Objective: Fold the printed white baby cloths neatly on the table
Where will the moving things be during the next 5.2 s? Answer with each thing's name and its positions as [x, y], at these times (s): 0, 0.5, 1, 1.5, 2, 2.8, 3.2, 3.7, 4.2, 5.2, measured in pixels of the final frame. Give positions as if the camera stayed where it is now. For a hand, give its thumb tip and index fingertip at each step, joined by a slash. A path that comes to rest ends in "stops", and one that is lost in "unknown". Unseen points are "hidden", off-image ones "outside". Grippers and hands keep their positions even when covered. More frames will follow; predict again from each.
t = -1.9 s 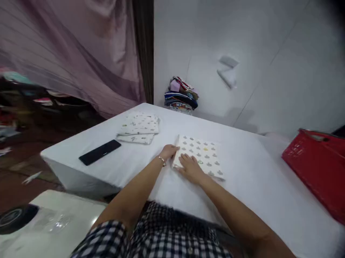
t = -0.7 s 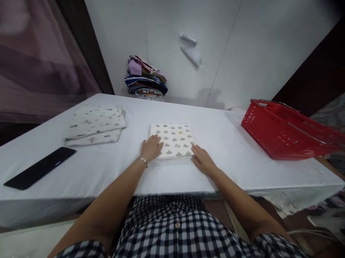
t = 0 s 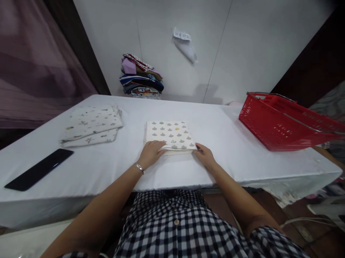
folded white baby cloth with gray and yellow crown print: [170, 137] [169, 137] [170, 137] [170, 138] [169, 129] stops
left hand: [166, 150]/[168, 145] [168, 153]/[169, 144] [172, 148]/[174, 146] [150, 131]/[142, 131] [155, 122]/[150, 120] [162, 140]/[164, 138] [161, 138]/[163, 138] [165, 137]/[167, 138] [167, 143]/[169, 138] [160, 138]/[165, 137]
right hand: [195, 151]/[194, 144] [193, 148]/[189, 143] [193, 149]/[190, 144] [190, 133]/[192, 131] [185, 126]/[189, 120] [188, 138]/[187, 136] [186, 138]/[184, 138] [186, 139]/[182, 139] [183, 141]/[180, 138] [183, 139]/[178, 137]

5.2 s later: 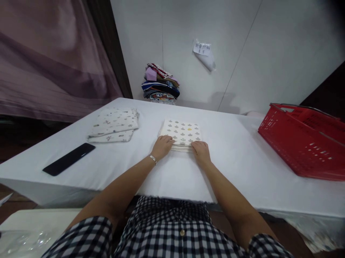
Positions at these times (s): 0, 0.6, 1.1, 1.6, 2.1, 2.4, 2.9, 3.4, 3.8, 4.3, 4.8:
left hand: [170, 144]/[176, 143] [172, 148]/[175, 144] [172, 142]/[173, 142] [169, 139]/[174, 138] [168, 139]/[174, 137] [167, 144]/[173, 142] [168, 142]/[173, 141] [165, 142]/[167, 137] [160, 147]/[159, 147] [168, 149]/[169, 146] [170, 146]/[172, 146]
right hand: [193, 147]/[189, 145] [193, 147]/[189, 146] [189, 148]/[188, 144] [190, 146]/[188, 144] [193, 145]/[188, 141] [194, 148]/[188, 143] [186, 144]/[181, 139] [172, 142]/[170, 141] [171, 141]/[172, 141] stops

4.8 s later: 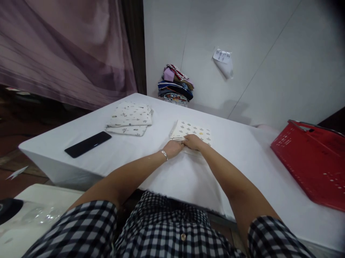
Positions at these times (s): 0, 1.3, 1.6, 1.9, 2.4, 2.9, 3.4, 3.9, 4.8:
right hand: [183, 142]/[184, 143] [195, 147]/[191, 139] [195, 148]/[191, 143] [193, 149]/[191, 142] [211, 145]/[211, 146] [207, 145]/[208, 148] [207, 145]/[207, 147] [208, 136]/[208, 141] unknown

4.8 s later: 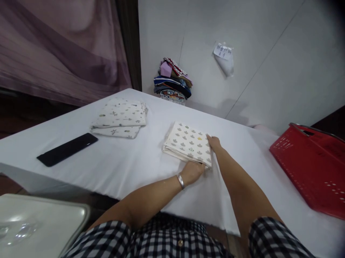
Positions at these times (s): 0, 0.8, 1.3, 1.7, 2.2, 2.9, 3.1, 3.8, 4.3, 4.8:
left hand: [200, 167]/[201, 168] [181, 161]/[179, 158] [169, 154]/[169, 150] [169, 153]/[170, 150] [168, 153]/[168, 153] [167, 153]/[168, 153] [167, 154]/[168, 153] [167, 154]/[167, 154] [167, 151]/[169, 146] [168, 151]/[174, 146]

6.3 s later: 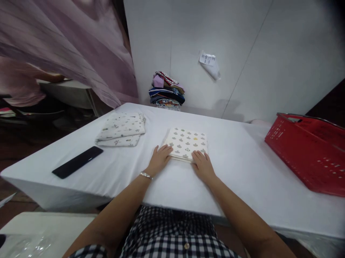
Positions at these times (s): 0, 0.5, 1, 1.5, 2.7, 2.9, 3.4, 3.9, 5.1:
left hand: [170, 157]/[174, 151] [170, 147]/[169, 141] [167, 145]/[168, 140] [169, 147]/[167, 140] [167, 145]/[168, 140] [166, 143]/[168, 140] [166, 143]/[166, 140] [173, 154]/[174, 152] [174, 154]/[175, 154]
right hand: [194, 163]/[191, 154] [193, 149]/[193, 144] [189, 147]/[190, 143] [171, 138]/[173, 132] [172, 142]/[173, 137] [172, 149]/[173, 142] [174, 151]/[175, 145] [180, 157]/[179, 153] [182, 156]/[179, 154]

